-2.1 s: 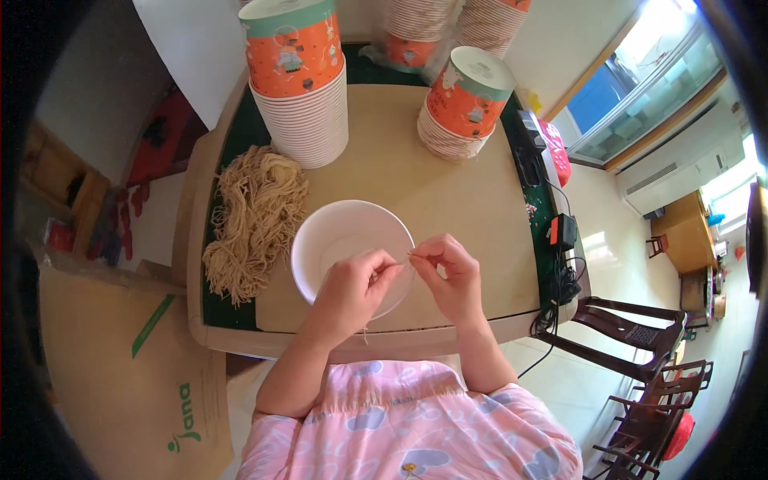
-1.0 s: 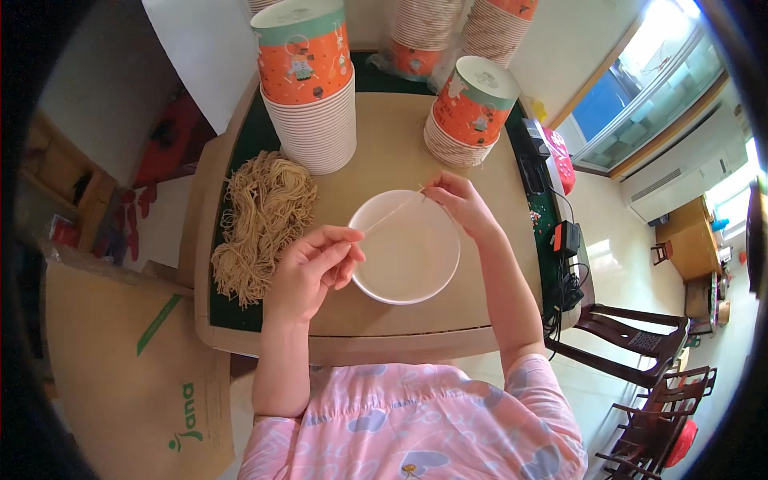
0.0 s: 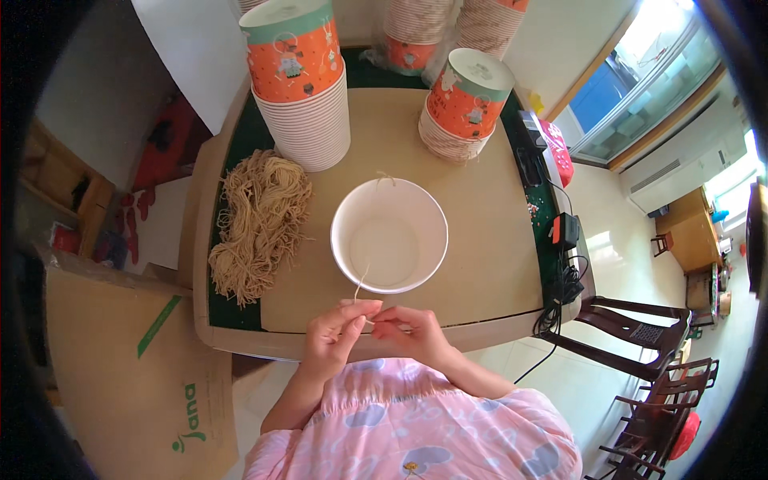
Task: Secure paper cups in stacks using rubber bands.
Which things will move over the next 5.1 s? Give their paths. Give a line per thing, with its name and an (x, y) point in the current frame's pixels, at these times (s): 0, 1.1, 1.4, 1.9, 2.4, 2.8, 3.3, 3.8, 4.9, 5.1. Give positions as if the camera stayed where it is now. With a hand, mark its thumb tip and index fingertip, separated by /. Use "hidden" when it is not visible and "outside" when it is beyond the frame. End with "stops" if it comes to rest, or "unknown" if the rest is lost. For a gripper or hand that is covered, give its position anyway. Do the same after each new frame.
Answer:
orange and green paper bucket: (389, 235) (387, 230) (379, 211) (370, 206) (365, 205) (371, 193) (377, 192) (380, 199) stops
beige string: (360, 286) (395, 311) (382, 296) (374, 245) (376, 242) (398, 228) (421, 251) (404, 275) (408, 269) (403, 267)
left hand: (362, 321)/(375, 308) (379, 284)/(407, 260) (378, 253)/(394, 227) (376, 248)/(385, 233) (382, 242)/(384, 234) (405, 232)/(402, 225) (410, 240)/(409, 228) (408, 285)/(407, 263) (408, 269)/(399, 271) (406, 242)/(407, 238)
right hand: (381, 330)/(374, 319) (402, 360)/(401, 348) (383, 379)/(369, 370) (405, 250)/(401, 245) (401, 239)/(400, 235) (410, 231)/(415, 225) (441, 236)/(440, 231) (422, 279)/(420, 275) (412, 273)/(413, 273) (413, 257)/(416, 259)

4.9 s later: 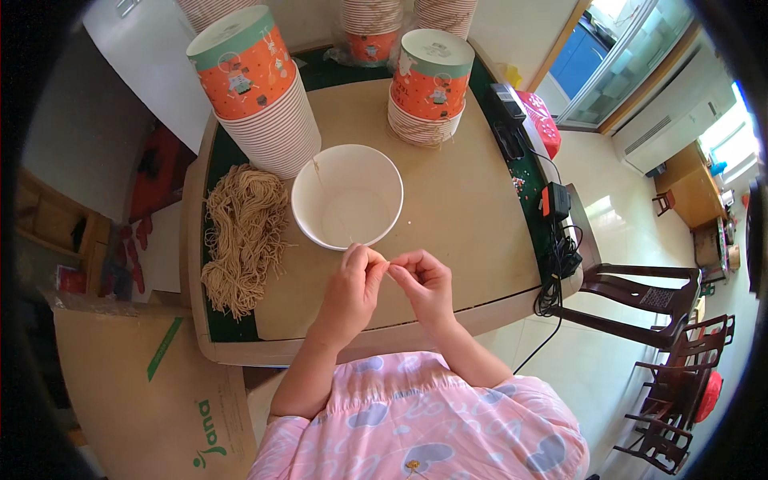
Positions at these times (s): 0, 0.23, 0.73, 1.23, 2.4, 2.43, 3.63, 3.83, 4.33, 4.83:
beige string: (386, 263) (383, 261) (392, 234) (385, 238) (383, 221) stops
left hand: (384, 262)/(377, 265) (378, 236)/(378, 231) (376, 228)/(385, 223) (377, 228)/(378, 230) (381, 232)/(374, 211) (384, 231)/(378, 217) (386, 231)/(380, 214) (389, 242)/(385, 204) (368, 238)/(374, 237) (383, 239)/(379, 234)
right hand: (392, 266)/(393, 266) (393, 249)/(396, 251) (389, 240)/(391, 239) (389, 239)/(389, 236) (389, 221)/(390, 221) stops

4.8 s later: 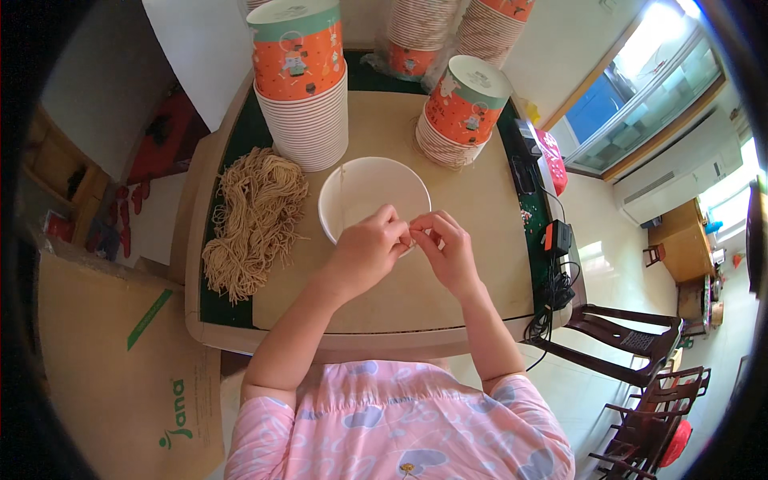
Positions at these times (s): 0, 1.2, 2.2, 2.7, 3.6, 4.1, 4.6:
beige string: (408, 232) (404, 238) (401, 243) (399, 242) (396, 247) stops
left hand: (403, 247)/(400, 242) (401, 236)/(402, 243) (393, 244)/(394, 242) (392, 243)/(396, 237) (390, 246)/(390, 243) (386, 248)/(386, 245) (385, 247)/(384, 243)
right hand: (415, 233)/(416, 229) (408, 247)/(411, 238) (403, 249)/(405, 245) (403, 249)/(406, 248) (398, 252)/(407, 247) stops

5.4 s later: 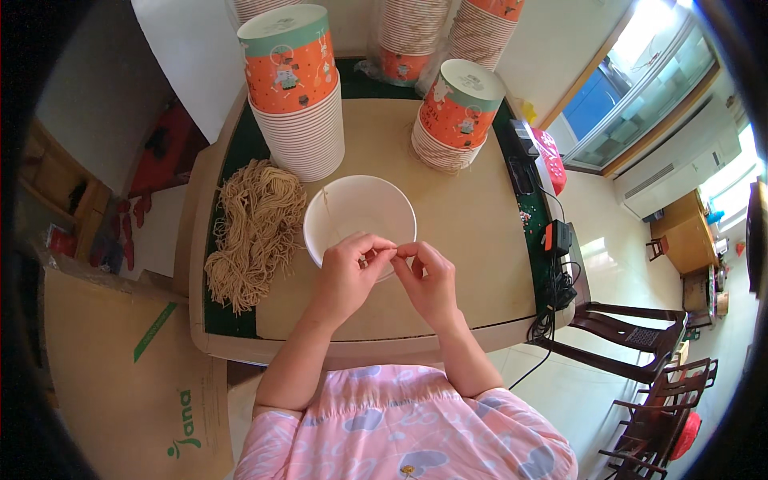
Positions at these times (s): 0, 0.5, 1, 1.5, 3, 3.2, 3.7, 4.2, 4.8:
orange and green paper bucket: (360, 228) (360, 228) (360, 228) (360, 228) (360, 228) (363, 233) (366, 231) (376, 251) (504, 54)
beige string: (395, 251) (387, 253) (395, 252) (394, 252) (412, 256) (429, 262) (379, 180) (332, 208) hidden
left hand: (390, 252)/(388, 248) (384, 242)/(384, 243) (390, 252)/(388, 248) (387, 246)/(385, 247) (402, 243)/(399, 250) (427, 263)/(424, 261) (328, 180)/(327, 175) (348, 212)/(343, 209) (331, 236)/(331, 226)
right hand: (394, 260)/(399, 254) (392, 257)/(398, 256) (395, 258)/(401, 257) (395, 260)/(399, 261) (417, 267)/(422, 260) (417, 265)/(423, 250) (416, 181)/(417, 186) (405, 220)/(401, 216) (528, 56)/(533, 46)

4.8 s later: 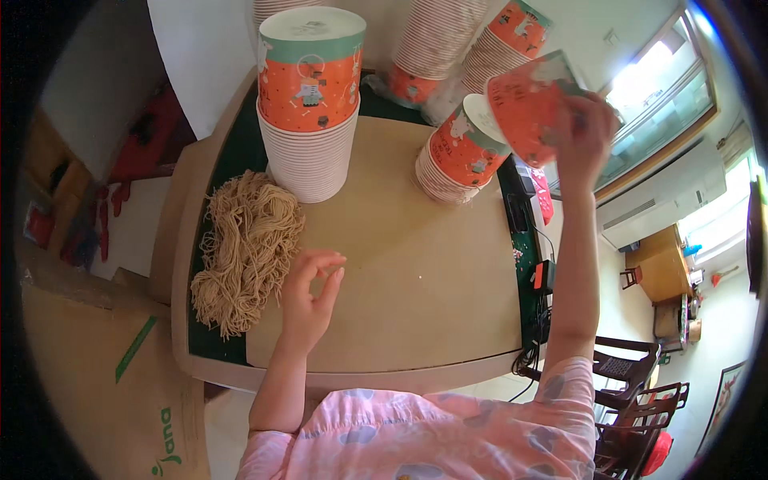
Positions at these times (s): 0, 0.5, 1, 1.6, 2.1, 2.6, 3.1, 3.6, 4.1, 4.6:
orange and green paper bucket: (540, 110) (475, 140) stops
orange and green paper bucket: (310, 70) (310, 70) (310, 70) (310, 70) (309, 72) (309, 73) (308, 53) (349, 270) (373, 318) (386, 312)
left hand: (338, 273)/(340, 263) (328, 263)/(329, 256) (262, 159)/(259, 153) (252, 119)/(253, 125) (255, 118)/(251, 130) (253, 116)/(247, 130) (243, 95)/(240, 103) (262, 208)/(275, 204) (319, 304)/(308, 259) (298, 313)/(283, 289)
right hand: (559, 113)/(566, 105) (486, 142)/(486, 123) (427, 147)/(423, 129) (363, 108)/(361, 116) (363, 109)/(361, 115) (364, 105)/(362, 113) (368, 78)/(365, 87) (437, 238)/(430, 228) (440, 301)/(435, 281) (488, 274)/(493, 257)

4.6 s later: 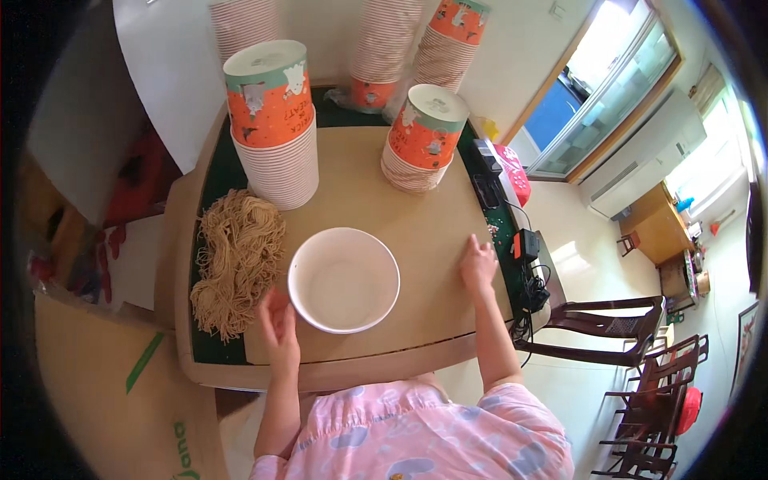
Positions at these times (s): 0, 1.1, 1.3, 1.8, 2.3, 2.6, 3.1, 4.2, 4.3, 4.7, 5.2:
orange and green paper bucket: (343, 280) (343, 280) (343, 280) (343, 280) (343, 280) (343, 280) (343, 280) (334, 258) stops
beige string: hidden hidden hidden hidden (257, 317) (301, 355) (383, 350) (387, 297) (388, 297) (390, 300) (411, 314)
left hand: (287, 306)/(272, 286) (249, 283)/(247, 288) (247, 276)/(242, 280) (247, 275)/(242, 280) (300, 342)/(299, 343) (363, 374)/(358, 370) (357, 368)/(354, 364) (345, 307)/(346, 303) (345, 307)/(346, 303) (360, 289)/(364, 284) (380, 331)/(377, 323)
right hand: (470, 254)/(472, 237) (422, 264)/(424, 260) (422, 265)/(424, 260) (422, 265)/(423, 259) (435, 282)/(428, 286) (361, 362)/(350, 365) (428, 305)/(413, 316) (378, 308)/(374, 310) (378, 306)/(373, 307) (380, 306)/(374, 307) (376, 336)/(372, 333)

